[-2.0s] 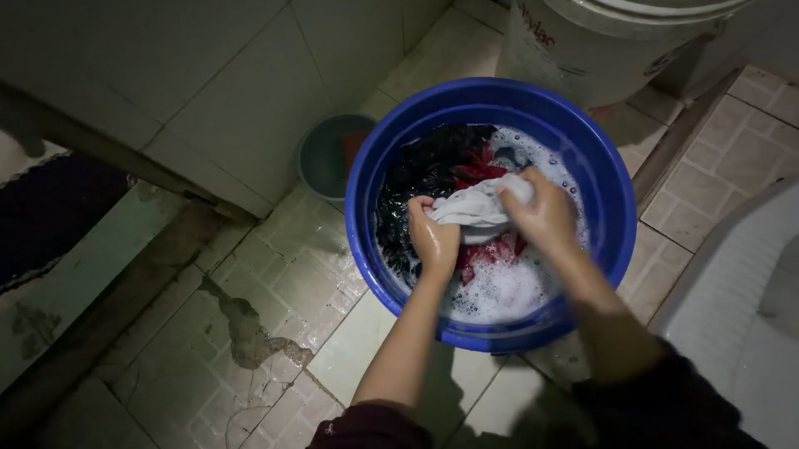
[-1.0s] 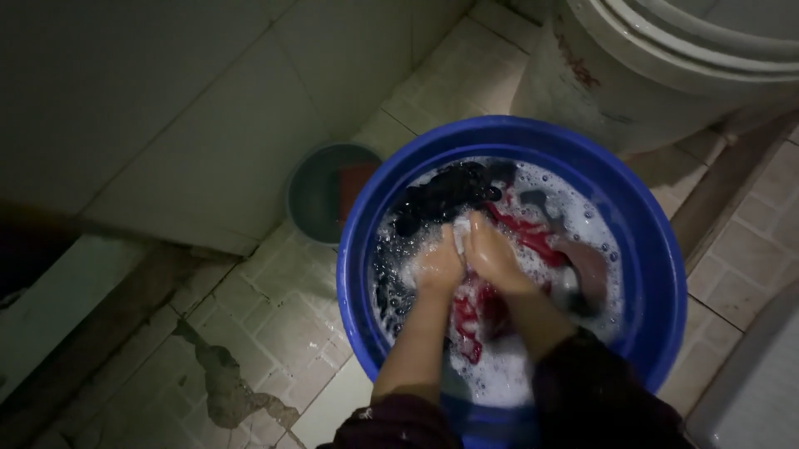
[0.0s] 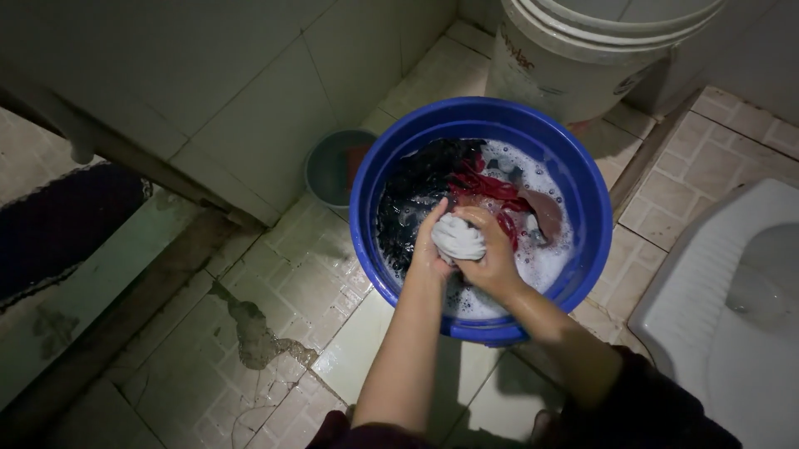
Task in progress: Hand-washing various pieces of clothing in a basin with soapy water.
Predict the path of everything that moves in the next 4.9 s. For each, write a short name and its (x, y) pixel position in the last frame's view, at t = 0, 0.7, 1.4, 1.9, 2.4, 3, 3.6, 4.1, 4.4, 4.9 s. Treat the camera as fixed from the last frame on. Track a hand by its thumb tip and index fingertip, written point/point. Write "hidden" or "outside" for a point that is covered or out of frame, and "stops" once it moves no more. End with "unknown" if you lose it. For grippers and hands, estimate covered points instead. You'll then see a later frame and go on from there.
white and orange garment: (458, 237) (482, 237) (473, 269) (476, 256) (458, 262) (473, 258) (480, 244) (516, 220) (525, 191) (533, 212)
left hand: (440, 203)/(464, 213) (479, 221)/(469, 208) (439, 215)/(466, 219) (438, 219)/(478, 224) (438, 235)/(461, 232) (476, 258)/(466, 245) (480, 230)/(460, 223) (511, 180)/(516, 173) (511, 145)/(518, 146) (536, 158)/(532, 158)
right hand: (451, 250)/(459, 217) (486, 217)/(472, 215) (480, 250)/(467, 238) (490, 235)/(487, 224) (442, 268)/(443, 236) (480, 231)/(465, 232) (497, 216)/(493, 218) (524, 170)/(503, 178) (548, 146)/(515, 148) (542, 162)/(537, 174)

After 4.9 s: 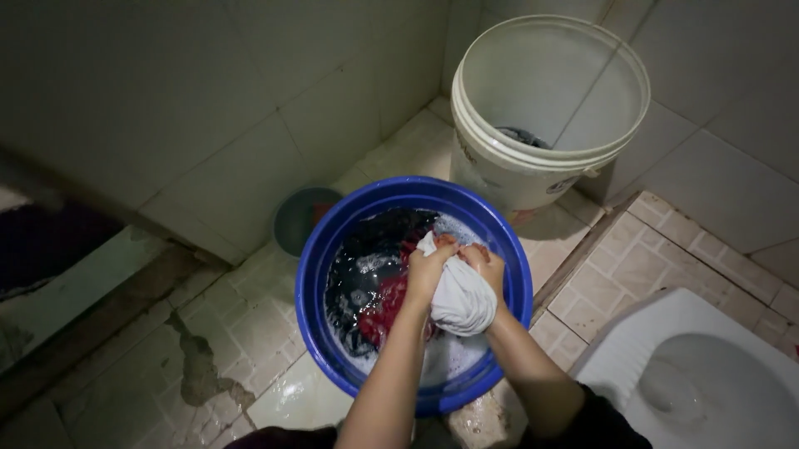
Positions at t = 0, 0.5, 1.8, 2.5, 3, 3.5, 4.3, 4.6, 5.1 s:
white and orange garment: (459, 291) (463, 212) (513, 123) (499, 145) (499, 145) (499, 145) hidden hidden hidden
red garment: (390, 306) (390, 306) (390, 306) (390, 306) (390, 306) (390, 306) (390, 306) (360, 286) (314, 273)
left hand: (457, 246)/(456, 243) (439, 170)/(438, 169) (496, 102)/(488, 94) (500, 120)/(505, 98) (462, 125)/(424, 97) (380, 218)/(363, 192) (382, 277)/(381, 231) (389, 304)/(388, 278) (427, 319)/(379, 271)
right hand: (464, 249)/(460, 259) (459, 245)/(487, 186) (515, 114)/(545, 75) (529, 119)/(557, 80) (532, 123)/(585, 75) (536, 127)/(567, 85) (393, 278)/(410, 238) (400, 298)/(412, 260) (399, 247)/(398, 238)

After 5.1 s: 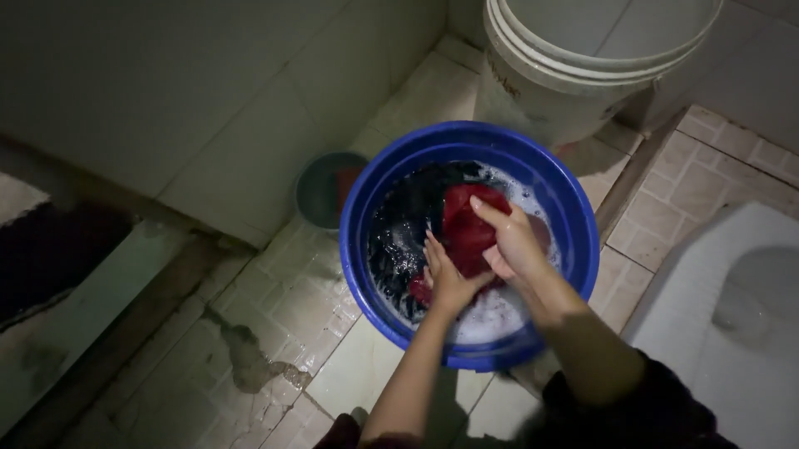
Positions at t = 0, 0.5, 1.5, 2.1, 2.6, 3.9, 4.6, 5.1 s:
red garment: (471, 231) (519, 233) (458, 219) (433, 236) (423, 201) (471, 247) (464, 239) (464, 264)
left hand: (495, 276)/(433, 235) (481, 268)/(471, 255) (416, 189)/(418, 170) (452, 287)/(429, 226) (424, 248)/(423, 224) (474, 261)/(462, 241) (453, 245)/(451, 259) (451, 250)/(420, 237)
right hand: (477, 203)/(469, 194) (563, 164)/(532, 159) (500, 210)/(513, 174) (455, 279)/(446, 238) (449, 245)/(448, 219) (477, 294)/(468, 257) (463, 271)/(474, 254) (472, 291)/(466, 258)

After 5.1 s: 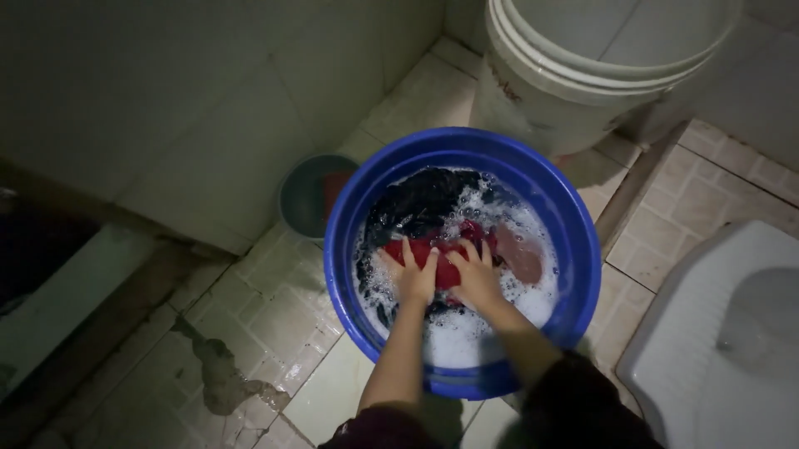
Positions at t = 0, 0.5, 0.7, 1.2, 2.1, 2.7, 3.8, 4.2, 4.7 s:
red garment: (439, 259) (465, 258) (465, 263) (467, 246) (484, 242) (500, 264) (493, 252) (532, 200) (553, 174)
left hand: (435, 249)/(404, 235) (437, 226)/(457, 232) (430, 236)/(476, 244) (432, 227)/(455, 215) (479, 249)/(470, 227) (487, 272)/(484, 246) (482, 239)/(482, 218) (524, 192)/(517, 161) (549, 172)/(539, 132)
right hand: (456, 293)/(451, 258) (469, 279)/(480, 248) (470, 283)/(482, 251) (500, 282)/(502, 207) (522, 224)/(503, 225) (537, 226)/(505, 220) (525, 251)/(526, 201) (541, 237)/(558, 173) (562, 210)/(578, 155)

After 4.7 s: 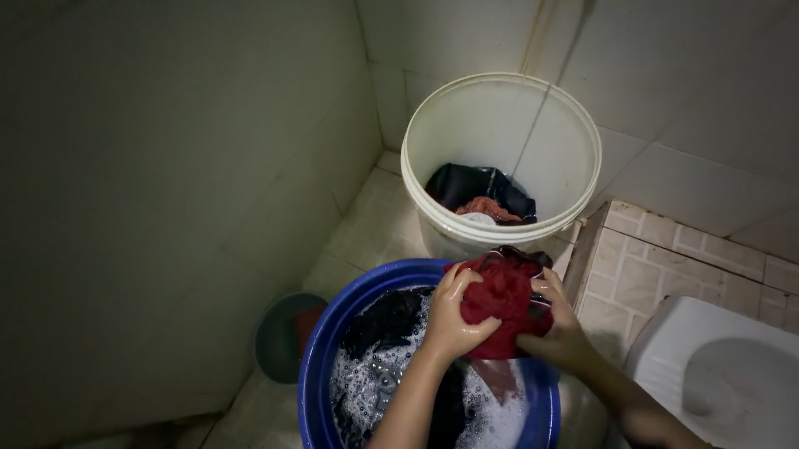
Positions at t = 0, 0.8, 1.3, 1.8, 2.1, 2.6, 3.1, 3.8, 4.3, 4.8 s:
red garment: (503, 303) (548, 205) (522, 202) (503, 213) (503, 213) (503, 213) hidden hidden hidden hidden
black garment: (443, 405) (443, 405) (443, 405) (443, 405) (443, 405) (425, 441) (424, 423) (427, 394) (429, 379) (442, 359)
left hand: (495, 318)/(478, 281) (548, 202)/(515, 166) (512, 186)/(480, 164) (502, 255)/(490, 224) (454, 336)/(443, 304) (405, 401)/(379, 365) (416, 430)/(395, 365) (399, 381)/(401, 349) (424, 419)/(397, 366) (428, 382)/(412, 344)
right hand: (519, 339)/(521, 283) (570, 238)/(588, 186) (558, 207)/(567, 182) (549, 270)/(547, 246) (500, 358)/(493, 336) (437, 429)/(436, 387) (420, 436)/(408, 377) (437, 382)/(412, 349) (425, 416)/(431, 366) (439, 402)/(450, 348)

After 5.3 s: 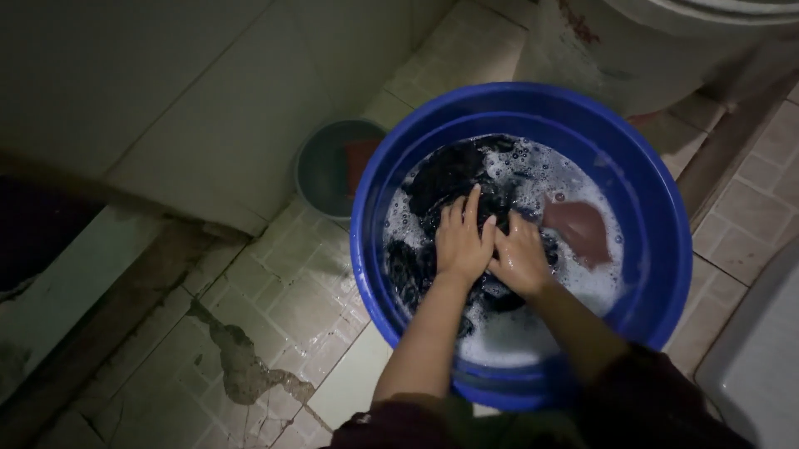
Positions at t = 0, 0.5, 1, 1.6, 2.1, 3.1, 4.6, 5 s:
black garment: (489, 256) (482, 292) (486, 243) (515, 191) (514, 188) (477, 254) (501, 248) (491, 267)
left hand: (495, 220)/(476, 189) (475, 223)/(459, 207) (468, 201)/(458, 207) (495, 214)/(462, 162) (449, 142)/(459, 132) (476, 221)/(460, 201) (506, 228)/(482, 205) (484, 215)/(475, 223)
right hand: (483, 256)/(487, 226) (484, 250)/(481, 240) (495, 211)/(501, 195) (590, 128)/(586, 125) (676, 109)/(669, 119) (488, 243)/(486, 213) (493, 263)/(487, 221) (492, 258)/(492, 227)

